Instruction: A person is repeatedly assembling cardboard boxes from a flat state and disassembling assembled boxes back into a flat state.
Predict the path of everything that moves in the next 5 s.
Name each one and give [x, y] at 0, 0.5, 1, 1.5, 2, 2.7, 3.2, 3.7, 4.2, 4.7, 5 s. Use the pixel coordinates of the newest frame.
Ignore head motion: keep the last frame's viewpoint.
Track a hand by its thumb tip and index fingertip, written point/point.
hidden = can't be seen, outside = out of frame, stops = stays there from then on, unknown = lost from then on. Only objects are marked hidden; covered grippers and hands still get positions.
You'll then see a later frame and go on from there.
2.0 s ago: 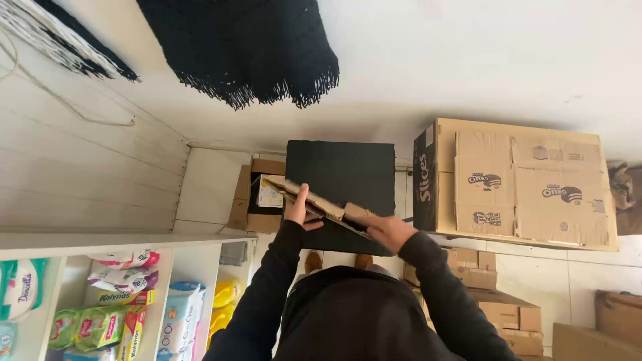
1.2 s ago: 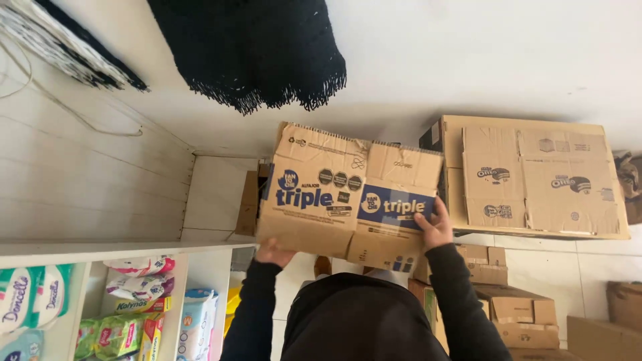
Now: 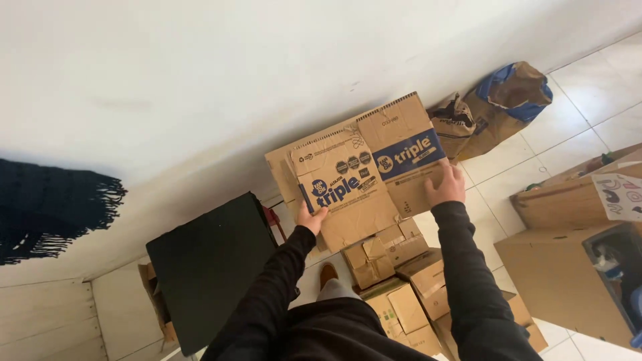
plain brown cardboard box with black markings: [517, 319] [517, 319] [517, 319] [517, 319] [517, 319] [517, 319] [506, 334] [513, 345] outside [362, 345] [299, 341]
left hand: [327, 210]/[307, 199] [332, 206]/[308, 190] [335, 216]/[328, 197] [336, 308]/[337, 278] outside/[357, 347] outside [500, 334]/[489, 311] [505, 344]/[489, 317] outside/[473, 339] outside/[315, 336] outside/[245, 349]
right hand: [427, 181]/[440, 159] [398, 188]/[397, 167] [369, 199]/[370, 178] [352, 294]/[360, 273] outside outside outside outside outside outside/[405, 347] outside/[337, 329]

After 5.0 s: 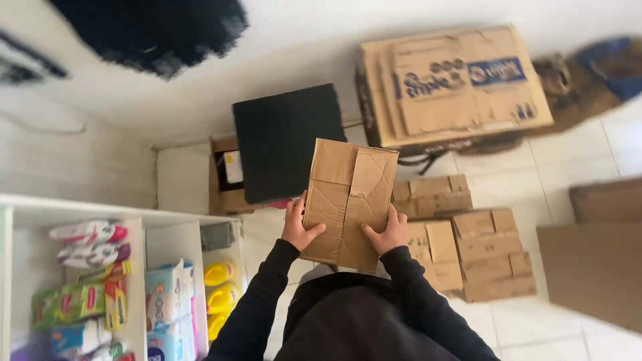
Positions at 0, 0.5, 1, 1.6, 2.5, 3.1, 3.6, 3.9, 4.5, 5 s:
plain brown cardboard box with black markings: [348, 206] [309, 168] [292, 155] [300, 150] [286, 144] [291, 142] [286, 138] [280, 121] [289, 137] [282, 129]
left hand: [324, 227]/[304, 190] [299, 195]/[268, 173] [286, 184]/[269, 167] [279, 147]/[264, 114] [271, 160]/[239, 129] [235, 152]/[232, 145] [214, 129]/[220, 136] [205, 134]/[218, 122] [245, 150]/[233, 141] [263, 137]/[230, 125]
right hand: [362, 228]/[388, 203] [324, 179]/[340, 153] [316, 168]/[318, 131] [328, 162]/[350, 152] [298, 136]/[318, 118] [346, 111]/[351, 110] [344, 94]/[343, 112] [358, 82]/[336, 92] [334, 115]/[336, 122] [291, 110]/[324, 86]

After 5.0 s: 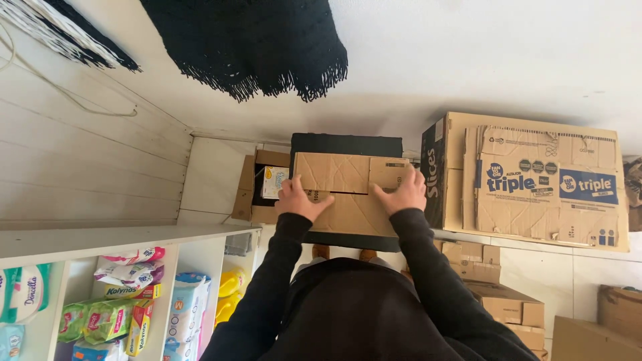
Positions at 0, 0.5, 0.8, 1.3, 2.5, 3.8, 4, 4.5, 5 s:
plain brown cardboard box with black markings: [351, 194] [348, 197] [348, 198] [344, 197] [318, 187] [433, 198] [461, 199] [530, 179] [527, 180]
left hand: [331, 201]/[298, 176] [329, 202]/[297, 169] [315, 195]/[287, 160] [296, 174]/[274, 168] [275, 209]/[278, 193] [351, 178]/[342, 173] [383, 177]/[375, 172] [462, 181]/[447, 180] [469, 180]/[449, 182]
right hand: [371, 185]/[410, 165] [362, 187]/[401, 176] [381, 188]/[407, 179] [393, 200]/[389, 188] [392, 204]/[403, 208] [512, 255]/[520, 249] [554, 253]/[560, 252] [628, 216]/outside [602, 205]/[623, 202]

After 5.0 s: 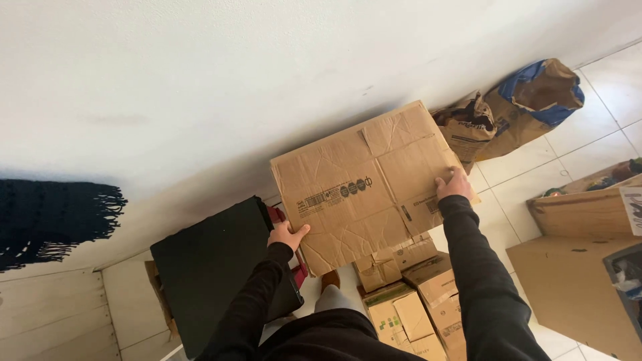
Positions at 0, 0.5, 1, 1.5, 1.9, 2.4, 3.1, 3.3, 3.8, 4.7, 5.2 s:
cardboard box with green stripe: [403, 323] [403, 323] [403, 323] [403, 323] [403, 323] [403, 323] [398, 326] [396, 328] [398, 356] [291, 329] [242, 295]
left hand: [308, 224]/[294, 235] [307, 228]/[293, 235] [305, 290]/[294, 287] [302, 349]/[293, 342] outside outside [409, 318]/[399, 295] [407, 325]/[394, 300] outside/[386, 329] outside/[222, 342] [184, 356]/[167, 335]
right hand: [437, 178]/[451, 166] [433, 190]/[442, 182] [387, 283]/[394, 275] outside outside outside outside outside outside outside/[330, 359] [257, 316]/[275, 292]

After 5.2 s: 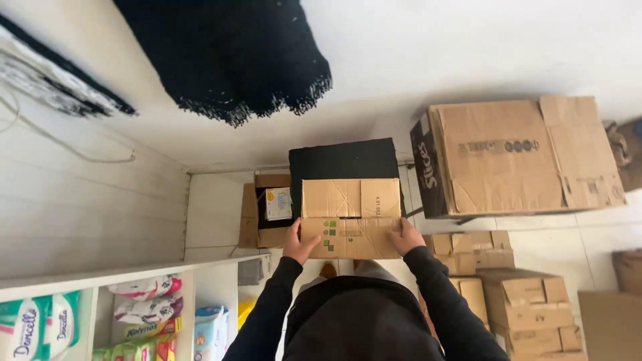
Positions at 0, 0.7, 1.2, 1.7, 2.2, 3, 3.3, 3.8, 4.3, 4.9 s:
cardboard box with green stripe: [351, 219] [352, 205] [354, 203] [352, 207] [353, 206] [357, 207] [357, 208] [357, 199] stops
left hand: [322, 236]/[300, 217] [341, 228]/[316, 207] [353, 223]/[317, 208] [346, 229]/[320, 210] [335, 223]/[328, 227] [309, 224]/[307, 216] [304, 193]/[302, 195] [281, 196]/[300, 190] [308, 214]/[297, 209] [331, 217]/[308, 202]
right hand: [385, 231]/[399, 220] [388, 211]/[398, 196] [355, 199]/[385, 179] [358, 199]/[383, 182] [375, 197]/[389, 184] [420, 178]/[401, 186] [401, 192]/[402, 186] [424, 173]/[408, 172] [407, 194]/[407, 198] [393, 197]/[415, 174]

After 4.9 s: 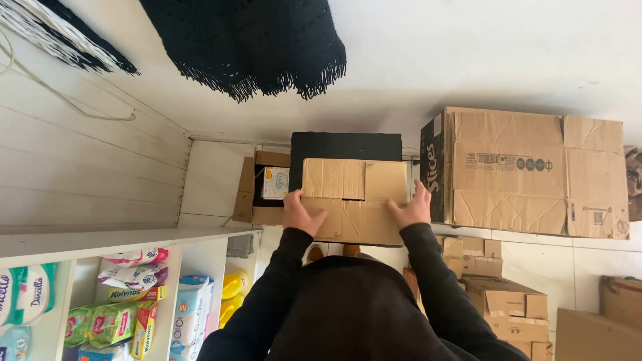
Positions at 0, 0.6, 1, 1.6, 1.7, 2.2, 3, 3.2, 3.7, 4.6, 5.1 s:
cardboard box with green stripe: [354, 201] [353, 200] [352, 200] [351, 203] [348, 204] [333, 210] [341, 222] [363, 240] [424, 244] [543, 181] [536, 173]
left hand: [324, 212]/[302, 193] [347, 218]/[319, 190] [332, 214]/[310, 176] [301, 195]/[281, 172] [296, 190]/[276, 174] [276, 184]/[259, 175] [260, 188]/[237, 162] [275, 196]/[271, 172] [339, 198]/[344, 183] [470, 165]/[453, 160] [471, 159]/[444, 150]
right hand: [390, 201]/[417, 181] [354, 186]/[393, 178] [368, 187]/[395, 181] [397, 189]/[398, 178] [407, 195]/[397, 185] [405, 255]/[393, 229] [426, 261]/[422, 252] [450, 288]/[446, 275] [507, 332]/[510, 330] [636, 246]/outside [618, 229]/[641, 224]

